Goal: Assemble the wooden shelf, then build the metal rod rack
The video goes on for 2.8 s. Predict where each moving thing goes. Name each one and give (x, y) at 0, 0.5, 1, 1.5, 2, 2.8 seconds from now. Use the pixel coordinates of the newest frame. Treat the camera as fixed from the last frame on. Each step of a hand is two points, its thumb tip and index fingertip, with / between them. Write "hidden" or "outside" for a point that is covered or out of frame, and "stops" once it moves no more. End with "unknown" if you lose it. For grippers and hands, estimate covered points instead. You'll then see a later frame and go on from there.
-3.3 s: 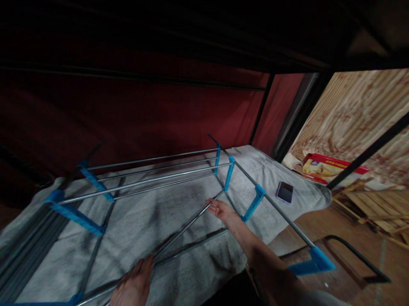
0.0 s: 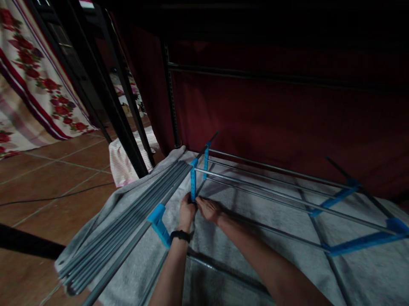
left hand: (195, 202)/(194, 194) (199, 191)/(198, 193) (200, 191)/(196, 193) (201, 190)/(196, 193) (200, 190)/(196, 194) (195, 204)/(196, 200)

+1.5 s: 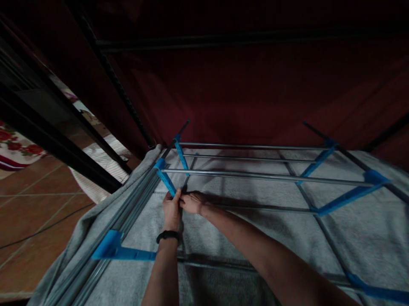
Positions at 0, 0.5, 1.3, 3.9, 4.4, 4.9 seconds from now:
thin silver metal rod: (244, 207) (245, 206) (246, 206) (235, 203) (237, 204) (246, 205)
left hand: (180, 190)/(177, 194) (180, 191)/(177, 196) (178, 206)/(178, 201) unknown
right hand: (178, 203)/(179, 204) (178, 202)/(180, 205) (181, 203)/(181, 204) (229, 206)/(232, 204) (230, 207)/(232, 204) (240, 230)/(232, 217)

